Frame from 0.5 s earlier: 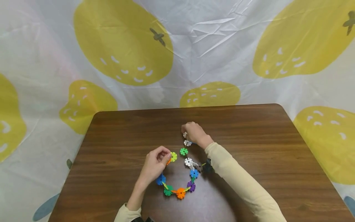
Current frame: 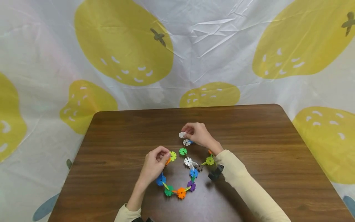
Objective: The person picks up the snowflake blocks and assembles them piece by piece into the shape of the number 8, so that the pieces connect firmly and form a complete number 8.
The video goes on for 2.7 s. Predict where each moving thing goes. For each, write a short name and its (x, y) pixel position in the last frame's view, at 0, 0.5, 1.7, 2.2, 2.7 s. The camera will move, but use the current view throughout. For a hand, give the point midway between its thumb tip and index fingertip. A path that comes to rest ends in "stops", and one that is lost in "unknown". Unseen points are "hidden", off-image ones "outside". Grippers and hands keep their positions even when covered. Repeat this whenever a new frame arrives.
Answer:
white snowflake block: (182, 134) (180, 150) (180, 155) (178, 155) (176, 156)
right hand: (185, 133) (184, 146) (182, 152) (186, 155) (184, 153)

